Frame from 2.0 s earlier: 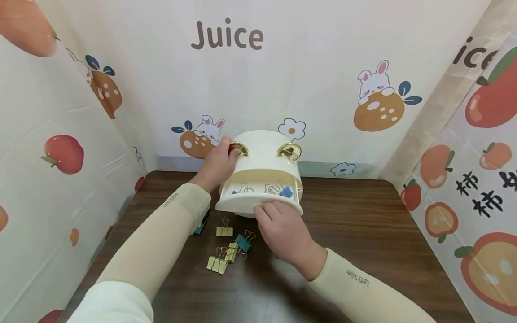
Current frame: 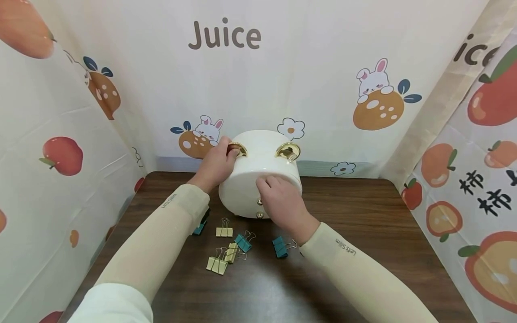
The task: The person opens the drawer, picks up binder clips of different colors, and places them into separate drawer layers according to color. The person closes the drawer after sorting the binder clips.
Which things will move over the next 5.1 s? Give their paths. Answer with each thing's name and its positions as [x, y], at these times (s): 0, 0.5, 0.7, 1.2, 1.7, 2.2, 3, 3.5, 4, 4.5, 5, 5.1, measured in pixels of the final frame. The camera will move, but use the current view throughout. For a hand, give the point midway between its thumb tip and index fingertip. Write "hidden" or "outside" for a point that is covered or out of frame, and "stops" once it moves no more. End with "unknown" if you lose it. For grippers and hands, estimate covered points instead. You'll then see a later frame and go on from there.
right hand: [261, 189] [265, 195] [264, 202] [264, 206] [258, 204] [256, 203] [256, 206] [255, 214] [254, 228] [254, 228] [254, 223] [254, 223]

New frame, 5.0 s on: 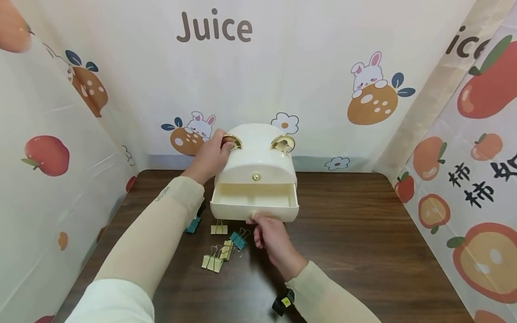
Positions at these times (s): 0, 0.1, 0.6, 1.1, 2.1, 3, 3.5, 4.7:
teal binder clip: [273, 246] [273, 246] [273, 246] [273, 246] [273, 246] [274, 244] [275, 243] [260, 257]
right hand: [249, 221] [249, 221] [248, 222] [264, 241] [265, 252] [271, 248] [277, 248] [259, 261]

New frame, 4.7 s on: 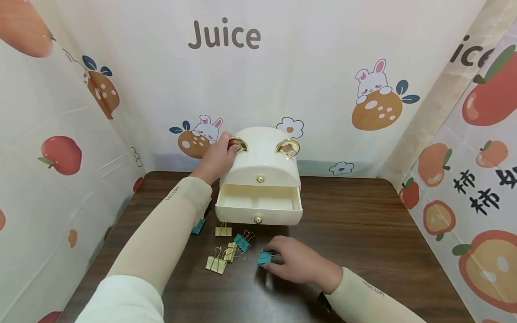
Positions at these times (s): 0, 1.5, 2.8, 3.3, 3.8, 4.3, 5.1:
teal binder clip: [265, 257] [249, 198] [232, 194] hidden hidden hidden hidden
right hand: [263, 262] [244, 203] [235, 200] [231, 200] [233, 204] [235, 204] [227, 206]

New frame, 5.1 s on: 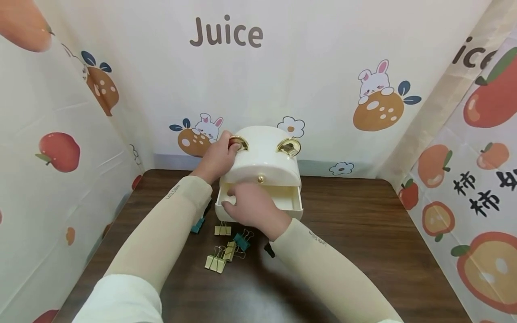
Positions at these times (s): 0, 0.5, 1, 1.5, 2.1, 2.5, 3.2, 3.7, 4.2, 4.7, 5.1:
teal binder clip: [242, 241] [242, 241] [242, 241] [242, 241] [242, 246] [241, 246] [238, 243] [240, 230] [248, 215] [256, 204] [265, 194]
right hand: [227, 205] [224, 232] [236, 248] [248, 245] [242, 246] [241, 249] [238, 247] [237, 230] [245, 217] [254, 206] [264, 200]

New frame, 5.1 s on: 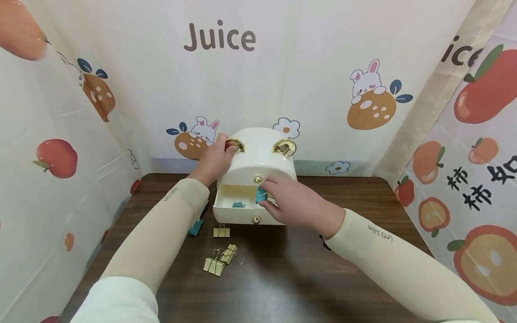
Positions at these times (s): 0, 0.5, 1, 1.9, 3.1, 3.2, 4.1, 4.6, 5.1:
teal binder clip: [261, 195] [261, 192] [260, 205] [272, 204] stops
left hand: [232, 145] [232, 145] [232, 145] [232, 145] [231, 145] [231, 145] [231, 142] [207, 173] [192, 209]
right hand: [260, 201] [264, 199] [267, 206] [278, 206] [277, 205] [274, 203] [288, 137] [282, 146] [282, 145]

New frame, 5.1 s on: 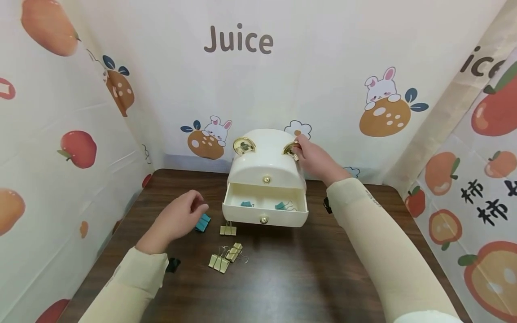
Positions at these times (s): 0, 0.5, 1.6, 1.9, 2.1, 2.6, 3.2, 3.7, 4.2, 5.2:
teal binder clip: [203, 223] [203, 223] [206, 224] [207, 223] [206, 219] [206, 198] [226, 189] [255, 193] [272, 204] hidden
left hand: [202, 205] [192, 213] [198, 224] [199, 221] [197, 217] [195, 198] [215, 192] [245, 194] [264, 203] [265, 205]

